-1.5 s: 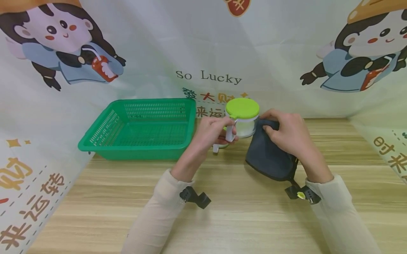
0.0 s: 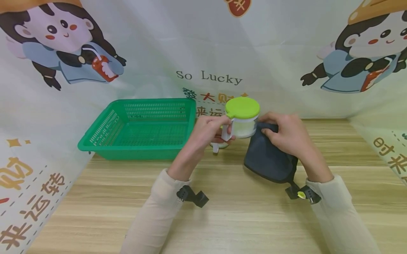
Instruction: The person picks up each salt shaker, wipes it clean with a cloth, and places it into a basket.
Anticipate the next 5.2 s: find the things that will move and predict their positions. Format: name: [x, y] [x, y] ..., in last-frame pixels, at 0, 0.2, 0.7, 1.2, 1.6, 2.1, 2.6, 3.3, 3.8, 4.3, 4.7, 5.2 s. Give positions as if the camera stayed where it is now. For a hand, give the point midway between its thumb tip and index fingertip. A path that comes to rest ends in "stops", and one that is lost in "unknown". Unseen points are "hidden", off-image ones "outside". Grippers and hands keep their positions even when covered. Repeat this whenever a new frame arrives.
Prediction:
salt shaker with green lid: [242, 118] [242, 119] [245, 122] [246, 124] [248, 125] [247, 123] [248, 130] [262, 149] [268, 158] [265, 153] [265, 156] [264, 157]
dark blue-gray cloth: [270, 155] [269, 155] [268, 148] [270, 151] [270, 150] [273, 154] [279, 152] [282, 165] [246, 178] [290, 165] [259, 185] [257, 188]
left hand: [223, 128] [223, 128] [224, 130] [225, 130] [225, 132] [224, 130] [222, 134] [226, 142] [230, 148] [226, 145] stops
right hand: [252, 124] [252, 124] [255, 118] [255, 121] [256, 119] [256, 124] [259, 120] [248, 127] [247, 136] [259, 133] [247, 141] [245, 143]

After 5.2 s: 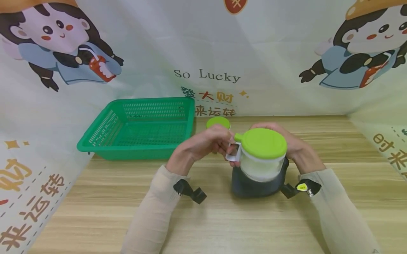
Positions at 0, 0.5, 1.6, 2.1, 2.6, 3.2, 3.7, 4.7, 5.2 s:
salt shaker with green lid: [263, 155] [253, 145] [253, 139] [244, 129] [235, 114] [221, 103] [213, 101] [163, 109] [149, 121]
dark blue-gray cloth: [256, 186] hidden [272, 157] [265, 150] [263, 144] [265, 141] [264, 136] stops
left hand: [223, 145] [218, 137] [216, 134] [214, 128] [211, 122] [204, 114] [196, 113] [156, 111] [142, 119]

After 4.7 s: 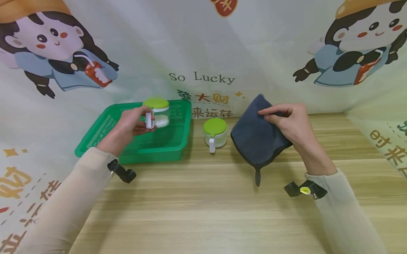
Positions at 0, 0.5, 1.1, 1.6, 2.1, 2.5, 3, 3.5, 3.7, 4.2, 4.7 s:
salt shaker with green lid: [157, 113] [145, 125] [134, 124] stops
left hand: [152, 114] [139, 122] [132, 129] [132, 133] [130, 129] [165, 115] [201, 124] [210, 140] [212, 143] [212, 142] [209, 139]

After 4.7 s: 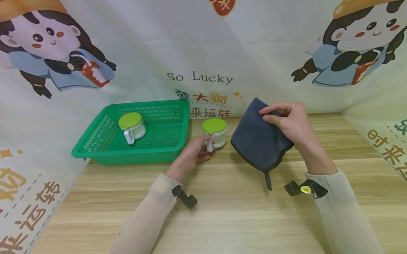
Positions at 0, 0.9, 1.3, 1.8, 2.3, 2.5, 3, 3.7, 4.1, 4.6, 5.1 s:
salt shaker with green lid: [215, 133] [222, 120] [225, 119] [227, 120] stops
dark blue-gray cloth: [260, 138] [254, 146] [254, 156] [253, 162] [253, 161] [256, 167] [253, 162] [253, 160] [259, 167] [255, 161] [254, 159]
left hand: [208, 139] [212, 130] [215, 129] stops
right hand: [252, 115] [240, 116] [231, 128] [228, 135] [228, 134] [228, 139] [229, 136] [229, 133] [228, 139] [229, 135] [229, 133]

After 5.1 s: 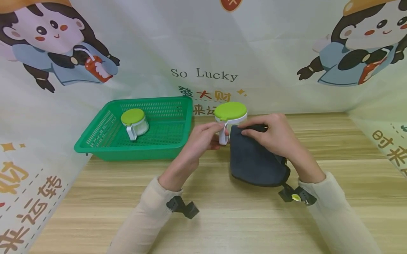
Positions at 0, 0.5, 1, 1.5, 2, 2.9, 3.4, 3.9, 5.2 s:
dark blue-gray cloth: [258, 157] [258, 157] [264, 163] [263, 161] [261, 156] [265, 161] [264, 157] [264, 157] [265, 152]
right hand: [233, 131] [234, 130] [236, 134] [236, 134] [236, 128] [237, 132] [238, 129] [238, 129] [242, 124]

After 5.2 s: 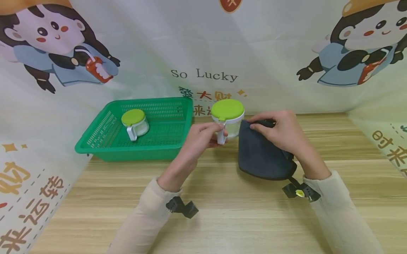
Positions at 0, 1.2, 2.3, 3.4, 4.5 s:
dark blue-gray cloth: [265, 152] [257, 146] [249, 143] [248, 145] [256, 145]
right hand: [242, 124] [243, 116] [240, 116] [237, 119] [242, 117]

